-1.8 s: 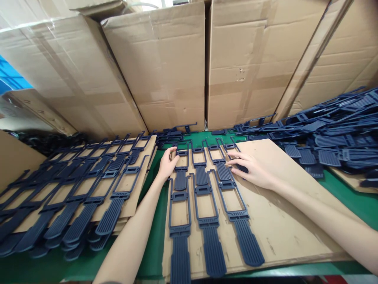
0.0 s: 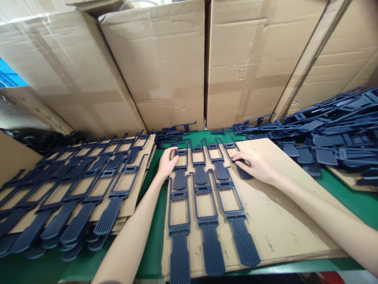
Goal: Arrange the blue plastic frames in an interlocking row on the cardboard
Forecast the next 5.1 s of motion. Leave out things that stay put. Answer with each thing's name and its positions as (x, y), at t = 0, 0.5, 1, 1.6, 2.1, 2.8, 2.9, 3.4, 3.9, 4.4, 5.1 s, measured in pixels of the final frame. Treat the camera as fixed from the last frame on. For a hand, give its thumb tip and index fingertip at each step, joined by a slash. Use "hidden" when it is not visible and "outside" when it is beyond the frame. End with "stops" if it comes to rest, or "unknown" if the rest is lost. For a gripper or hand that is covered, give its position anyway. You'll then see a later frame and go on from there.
blue plastic frame with ribbed paddle: hidden hidden hidden hidden (281, 132) (278, 113) (278, 110) (266, 143) (288, 137) (256, 150) (264, 166)
right hand: (237, 162)/(233, 162) (236, 162)/(232, 163) (239, 157)/(234, 157) (279, 142)/(281, 137) (272, 134)/(270, 130) unknown

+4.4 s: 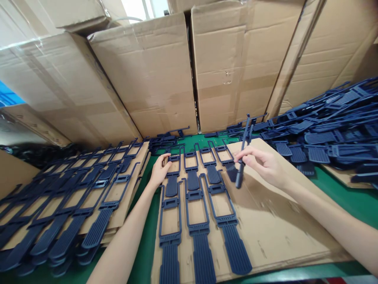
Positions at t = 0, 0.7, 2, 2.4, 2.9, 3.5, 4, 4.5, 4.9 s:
blue plastic frame with ribbed paddle: (243, 154) (255, 169) (251, 191) (248, 199) (252, 214) (251, 214) (249, 213) (250, 217) (249, 213)
right hand: (243, 159)/(238, 160) (241, 155)/(239, 158) (242, 172)/(233, 170) (240, 180)/(232, 177) (242, 192)/(232, 191) (231, 193)/(234, 186) (231, 192)/(234, 187) (234, 200)/(234, 191) (234, 196)/(232, 189)

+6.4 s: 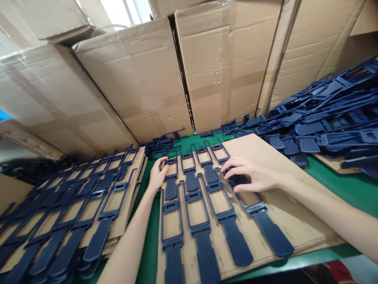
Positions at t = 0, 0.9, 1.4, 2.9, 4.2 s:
left hand: (168, 165)/(168, 159) (167, 165)/(167, 159) (167, 159)/(170, 153) (216, 162)/(218, 156) (214, 162)/(219, 156)
right hand: (235, 193)/(226, 183) (233, 189)/(224, 186) (237, 190)/(223, 170) unknown

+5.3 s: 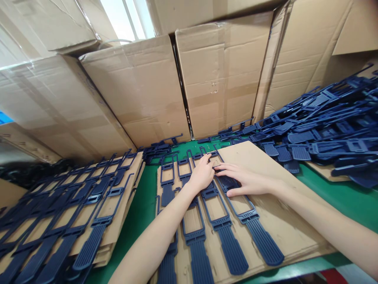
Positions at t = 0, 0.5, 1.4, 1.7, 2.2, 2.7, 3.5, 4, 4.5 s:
left hand: (210, 169)/(215, 162) (210, 168)/(214, 162) (210, 169)/(215, 163) (211, 168)/(215, 163) (214, 167)/(217, 165) (215, 168)/(218, 166) (215, 168)/(218, 162) (217, 163)/(215, 151) (236, 172)/(224, 158)

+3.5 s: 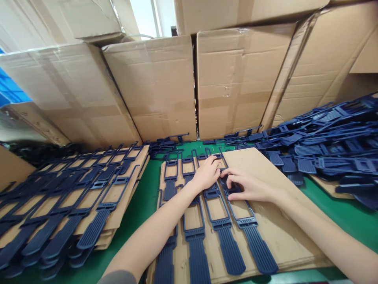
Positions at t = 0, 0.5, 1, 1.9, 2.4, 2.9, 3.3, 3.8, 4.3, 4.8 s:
blue plastic frame with ribbed paddle: hidden hidden hidden (230, 137) (257, 137) (249, 161) (246, 166) (240, 164) stops
left hand: (218, 169)/(222, 164) (222, 165)/(221, 153) (240, 176)/(228, 161) (238, 176)/(228, 161) stops
right hand: (229, 199)/(232, 191) (235, 170)/(236, 176) (235, 171)/(238, 177) (223, 135)/(222, 138) (250, 141)/(250, 138) (253, 163)/(245, 162) (247, 167)/(242, 166) (240, 163)/(237, 166) (252, 153)/(249, 149) (271, 151)/(264, 147)

